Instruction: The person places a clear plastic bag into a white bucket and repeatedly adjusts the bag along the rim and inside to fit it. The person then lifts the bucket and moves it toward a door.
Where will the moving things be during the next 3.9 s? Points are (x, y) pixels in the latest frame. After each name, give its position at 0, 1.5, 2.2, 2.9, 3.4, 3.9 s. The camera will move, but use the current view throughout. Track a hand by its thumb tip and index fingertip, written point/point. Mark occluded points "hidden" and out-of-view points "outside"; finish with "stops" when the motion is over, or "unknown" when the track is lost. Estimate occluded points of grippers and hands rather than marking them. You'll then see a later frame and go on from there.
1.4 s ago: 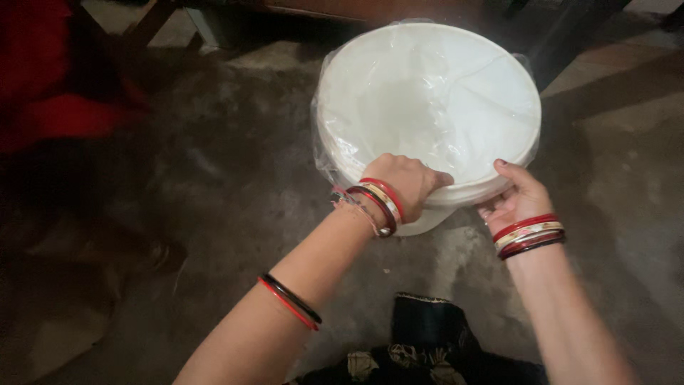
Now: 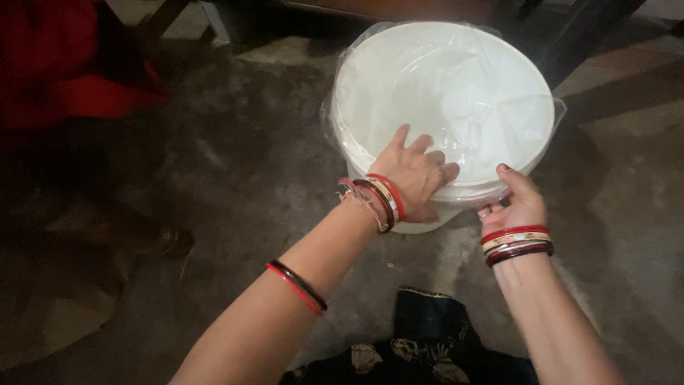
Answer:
white plastic bucket: (441, 118) (431, 116) (427, 117) (438, 109) (432, 111) (431, 111)
clear plastic bag: (445, 109) (433, 106) (430, 107) (440, 99) (433, 100) (433, 99)
left hand: (432, 211)/(452, 167) (416, 201)/(444, 179) (413, 201)/(442, 177) (420, 197)/(449, 173) (406, 183)/(438, 176) (363, 162)/(366, 158)
right hand: (504, 169)/(507, 161) (505, 162)/(494, 161) (499, 156)/(497, 166) (509, 155)/(507, 157) (513, 144)/(524, 152) (420, 191)/(443, 181)

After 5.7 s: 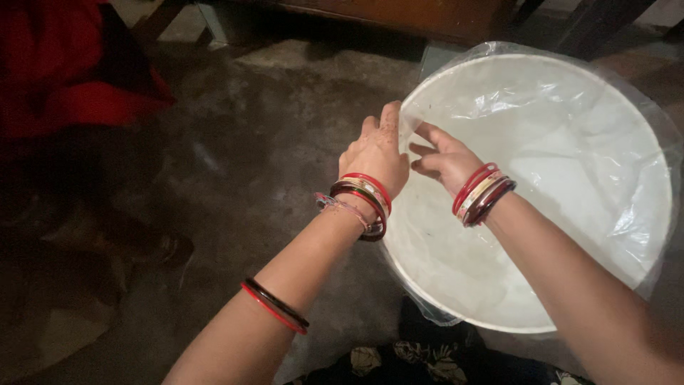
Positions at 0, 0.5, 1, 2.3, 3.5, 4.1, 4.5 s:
right hand: (423, 163)/(415, 123) (472, 200)/(462, 168) (473, 149)/(473, 111) (433, 258)/(409, 225) (436, 269)/(404, 246) (425, 225)/(397, 197) (425, 255)/(401, 237)

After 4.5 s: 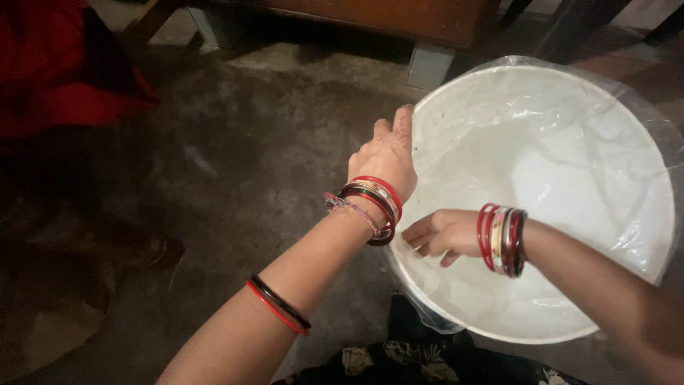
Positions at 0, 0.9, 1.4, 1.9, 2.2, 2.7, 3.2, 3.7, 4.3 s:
white plastic bucket: (531, 203) (536, 200) (496, 180) (503, 184) (503, 185) (502, 187) (506, 189) (507, 198) (503, 198)
clear plastic bag: (535, 199) (540, 195) (499, 176) (509, 180) (508, 180) (510, 183) (514, 185) (517, 191) (518, 190)
left hand: (395, 162)/(405, 108) (391, 156)/(408, 107) (370, 143)/(390, 86) (375, 141)/(399, 81) (377, 138)/(403, 79) (378, 139)/(406, 77) (380, 137)/(411, 75) (396, 128)/(421, 76) (394, 130)/(407, 83)
right hand: (430, 252)/(406, 234) (490, 261)/(490, 258) (513, 207)/(499, 183) (514, 244)/(506, 212) (495, 280)/(472, 271) (459, 286)/(437, 274) (434, 265)/(395, 226) (452, 138)/(433, 106) (516, 138)/(524, 105)

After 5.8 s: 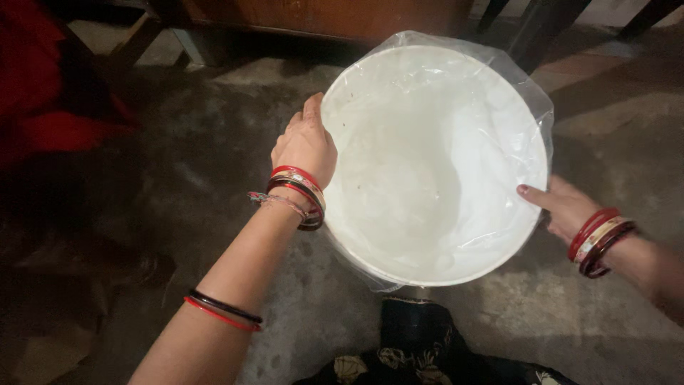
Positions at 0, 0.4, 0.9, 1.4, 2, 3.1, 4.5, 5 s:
white plastic bucket: (432, 166) (433, 167) (438, 159) (445, 153) (441, 160) (437, 164) (462, 179) (458, 182)
clear plastic bag: (437, 160) (438, 161) (444, 154) (450, 148) (446, 156) (442, 159) (468, 174) (464, 176)
left hand: (316, 132)/(316, 95) (317, 127)/(318, 96) (323, 122)/(321, 88) (328, 116)/(331, 85) (327, 123)/(331, 90) (318, 130)/(324, 97) (343, 132)/(350, 92) (338, 128)/(349, 92)
right hand: (521, 187)/(533, 169) (521, 196)/(513, 189) (522, 197)/(526, 182) (527, 191)/(532, 169) (527, 200)/(531, 199) (536, 173)/(545, 188) (556, 173)/(548, 169) (556, 189)/(558, 165)

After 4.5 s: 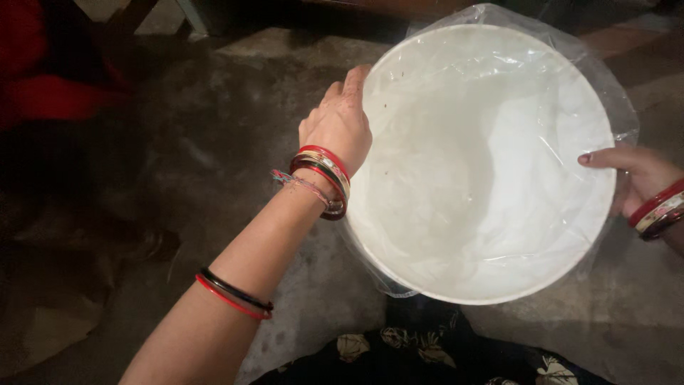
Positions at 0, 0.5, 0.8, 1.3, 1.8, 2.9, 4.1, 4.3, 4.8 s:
white plastic bucket: (481, 164) (476, 166) (472, 163) (470, 168) (468, 170) (487, 182) (490, 161) (497, 161) (499, 159)
clear plastic bag: (487, 157) (482, 160) (479, 157) (476, 162) (474, 164) (493, 176) (498, 154) (504, 154) (507, 155)
left hand: (351, 113)/(360, 67) (347, 108)/(359, 68) (345, 110)/(352, 69) (347, 111)/(356, 72) (345, 109)/(357, 71) (370, 110)/(381, 68) (377, 137)/(370, 143) (379, 139)/(376, 143) (382, 135)/(387, 133)
right hand: (583, 156)/(572, 151) (582, 173)/(583, 146) (570, 163)/(573, 127) (574, 172)/(581, 143) (564, 178)/(574, 160) (586, 150)/(592, 130) (591, 167)/(586, 166) (605, 153)/(592, 156) (604, 169)/(604, 172)

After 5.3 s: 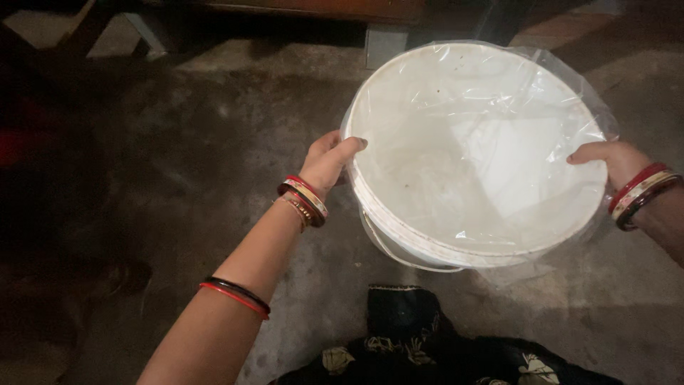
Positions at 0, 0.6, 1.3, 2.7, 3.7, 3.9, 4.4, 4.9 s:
white plastic bucket: (474, 156) (476, 156) (473, 158) (474, 146) (441, 134) (442, 130) (447, 128) (440, 128)
clear plastic bag: (482, 152) (484, 150) (481, 153) (486, 138) (450, 125) (450, 120) (457, 119) (449, 118)
left hand: (361, 142)/(358, 140) (364, 137)/(343, 138) (359, 139)/(360, 143) (498, 249)/(518, 242) (429, 232)/(428, 202) (429, 236)/(423, 211) (431, 235)/(428, 219) (427, 228)/(427, 216)
right hand: (571, 156)/(578, 154) (576, 157)/(582, 165) (571, 160)/(575, 158) (550, 206)/(581, 218) (450, 232)/(464, 220) (455, 230)/(456, 215) (538, 217)/(539, 195) (481, 243)/(476, 218)

